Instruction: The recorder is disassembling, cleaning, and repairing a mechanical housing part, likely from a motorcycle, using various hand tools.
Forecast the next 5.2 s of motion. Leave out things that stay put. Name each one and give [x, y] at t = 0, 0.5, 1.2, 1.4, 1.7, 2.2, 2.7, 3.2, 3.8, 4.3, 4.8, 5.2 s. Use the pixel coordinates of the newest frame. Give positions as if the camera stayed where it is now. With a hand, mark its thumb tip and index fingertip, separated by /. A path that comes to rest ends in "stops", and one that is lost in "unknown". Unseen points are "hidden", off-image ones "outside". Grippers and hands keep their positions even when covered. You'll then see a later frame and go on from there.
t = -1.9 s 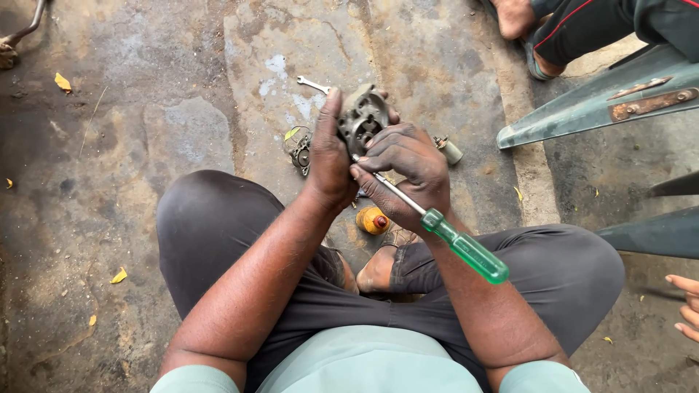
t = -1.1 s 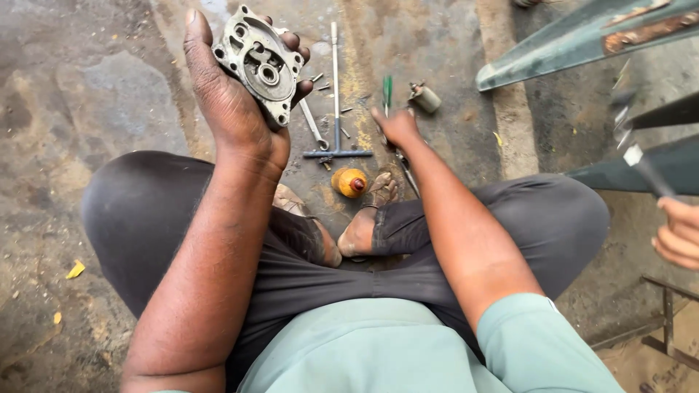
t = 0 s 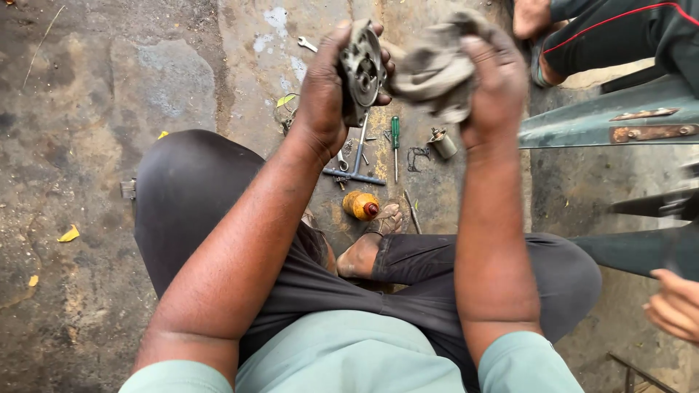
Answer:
metal housing cover plate: [364, 71] [363, 84] [376, 122] [381, 116] [385, 111] [404, 139] [371, 96] [388, 118] [405, 122] [402, 123] [409, 122] [396, 112]
dirty grey rag: [439, 71] [376, 117] [396, 108] [427, 114] [500, 134] [446, 125] [463, 160] [430, 148] [432, 150] [424, 155] [415, 170] [403, 201]
left hand: [338, 25]/[381, 27] [347, 44]/[373, 63] [370, 57]/[410, 81] [361, 59]/[400, 84] [345, 50]/[415, 74] [410, 84]/[426, 118] [342, 39]/[403, 57] [363, 62]/[421, 79] [395, 98]/[425, 84] [389, 107]/[420, 86] [394, 109]/[421, 84] [370, 81]/[410, 72]
right hand: [461, 45]/[456, 27] [368, 137]/[365, 124] [395, 123]/[400, 103] [435, 105]/[448, 100] [541, 99]/[541, 99] [425, 122]/[436, 104] [453, 137]/[460, 129] [420, 133]/[428, 121] [415, 140]/[425, 127] [414, 141]/[425, 132] [409, 146]/[416, 139] [392, 176]/[386, 170]

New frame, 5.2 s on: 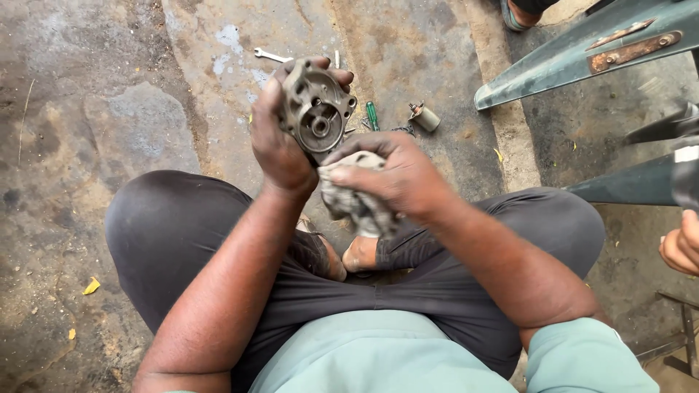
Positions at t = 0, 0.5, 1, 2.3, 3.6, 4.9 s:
metal housing cover plate: [316, 109] [341, 99] [343, 101] [320, 101] [352, 124] [327, 107]
dirty grey rag: [356, 192] [359, 141] [370, 137] [341, 139] [381, 138] [370, 121]
left hand: [273, 87]/[323, 67] [314, 82]/[360, 85] [336, 98]/[348, 80] [296, 80]/[330, 80] [333, 92]/[355, 92] [296, 69]/[337, 68]
right hand: [338, 171]/[333, 166] [348, 160]/[347, 121] [361, 124]/[367, 112] [332, 164]/[330, 120] [371, 144]/[374, 124] [380, 136]/[372, 96]

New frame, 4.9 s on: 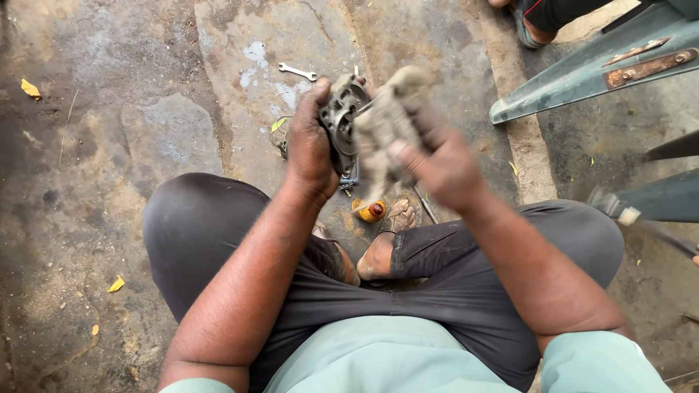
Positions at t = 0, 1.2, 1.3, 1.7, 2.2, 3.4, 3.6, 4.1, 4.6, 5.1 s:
metal housing cover plate: [345, 118] [353, 157] [352, 155] [350, 146] [348, 136] [341, 132] [305, 113] [359, 125] [473, 104] [451, 81]
dirty grey rag: [387, 131] [377, 141] [374, 139] [375, 138] [365, 125] [376, 147] [405, 137] [414, 213] [492, 181] [459, 175]
metal gear housing with shaft: [284, 146] [284, 146] [284, 146] [284, 146] [284, 146] [284, 146] [284, 146] [284, 146] [284, 146] [300, 153]
left hand: [318, 83]/[355, 82] [348, 108]/[370, 116] [345, 108]/[369, 115] [344, 105]/[365, 110] [338, 96]/[362, 103] [315, 94]/[355, 96] [270, 80]/[316, 78] [300, 78]/[367, 77] unknown
right hand: [395, 145]/[389, 107] [355, 180]/[359, 137] [355, 181]/[359, 132] [359, 176]/[366, 127] [353, 168]/[361, 121] [370, 164]/[378, 154] [424, 122]/[438, 132] [381, 178]/[368, 144] [500, 90]/[474, 81] [474, 68]/[459, 65]

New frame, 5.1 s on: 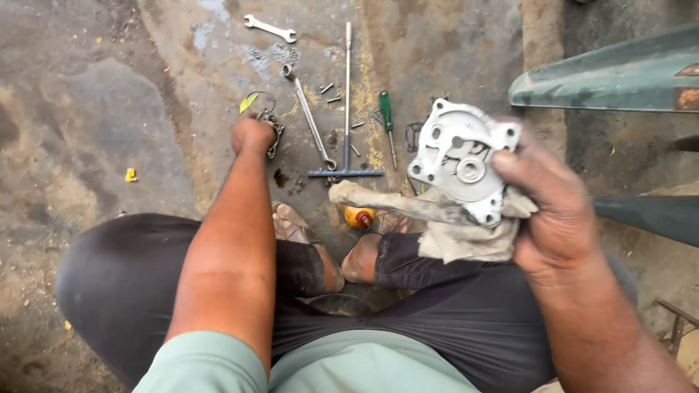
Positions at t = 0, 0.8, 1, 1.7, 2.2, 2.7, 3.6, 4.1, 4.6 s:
metal housing cover plate: [464, 158] [449, 187] [422, 219] [356, 276] [363, 257] [365, 255] [383, 308] [383, 267] [364, 226]
dirty grey rag: [459, 224] [427, 239] [425, 285] stops
metal gear housing with shaft: [270, 133] [290, 196] [310, 255] [370, 292] [372, 298] [377, 297] [387, 306] [386, 312] [389, 272]
left hand: [266, 125]/[257, 117] [252, 113]/[296, 103] [262, 173]/[330, 165] [320, 215]/[378, 211] [342, 230]/[374, 205] [375, 262]/[373, 211] [392, 319]/[387, 275] [387, 281]/[380, 238] [339, 217]/[369, 205]
right hand: [504, 157]/[483, 124] [447, 210]/[453, 172] [416, 249]/[432, 218] [347, 300]/[358, 265] [346, 286]/[374, 252] [343, 294]/[386, 257] [404, 334]/[406, 278] [397, 304]/[401, 254] [382, 282]/[399, 209]

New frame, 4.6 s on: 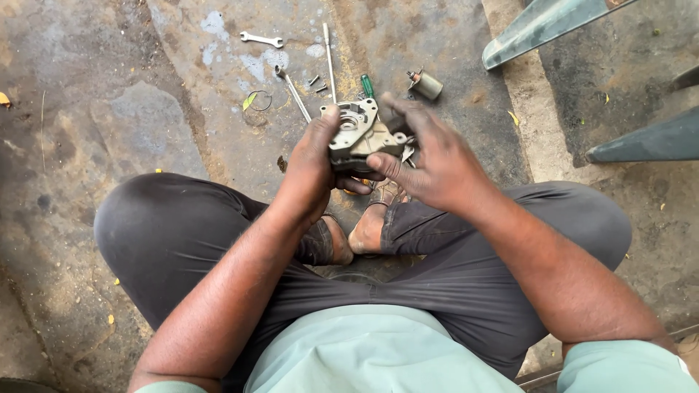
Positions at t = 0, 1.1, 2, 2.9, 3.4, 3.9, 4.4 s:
metal housing cover plate: [352, 127] [400, 188] [404, 188] [407, 193] [368, 124] [379, 154] [383, 170]
metal gear housing with shaft: [374, 147] [400, 159] [402, 160] [406, 168] [376, 170] [376, 188] [372, 196]
left hand: [327, 110]/[357, 122] [393, 220]/[383, 133] [405, 223]/[380, 142] [400, 220]/[385, 148] [327, 146]/[383, 132] [336, 146]/[390, 142] [347, 142]/[373, 161]
right hand: [372, 167]/[380, 111] [411, 220]/[415, 140] [414, 227]/[425, 125] [417, 227]/[408, 161] [368, 228]/[385, 169] [373, 243]/[374, 138] [366, 245]/[360, 147]

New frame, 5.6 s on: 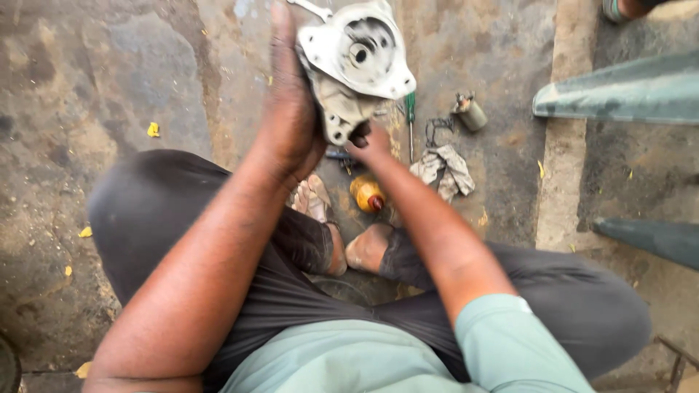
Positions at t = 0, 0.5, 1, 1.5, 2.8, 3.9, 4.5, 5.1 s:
metal housing cover plate: [358, 51] [366, 64] [400, 122] [408, 125] [420, 116] [436, 194] [441, 192] [432, 193]
metal gear housing with shaft: [344, 98] [352, 103] [381, 148] [382, 149] [386, 136] [463, 197] [467, 186] [469, 219]
long ring spanner: hidden hidden [429, 198] [391, 203] hidden [469, 189] [474, 202] [504, 236]
left hand: [272, 10]/[350, 13] [297, 29]/[368, 51] [335, 80]/[406, 112] [339, 89]/[397, 110] [337, 80]/[398, 97] [438, 182]/[464, 143] [437, 181]/[437, 125] [457, 241]/[441, 168]
right hand: [347, 138]/[358, 125] [391, 99]/[389, 104] [475, 221]/[455, 223] [437, 235]/[425, 231] [447, 238]/[433, 233] [465, 221]/[515, 171] [440, 232]/[493, 195] [521, 253]/[526, 196]

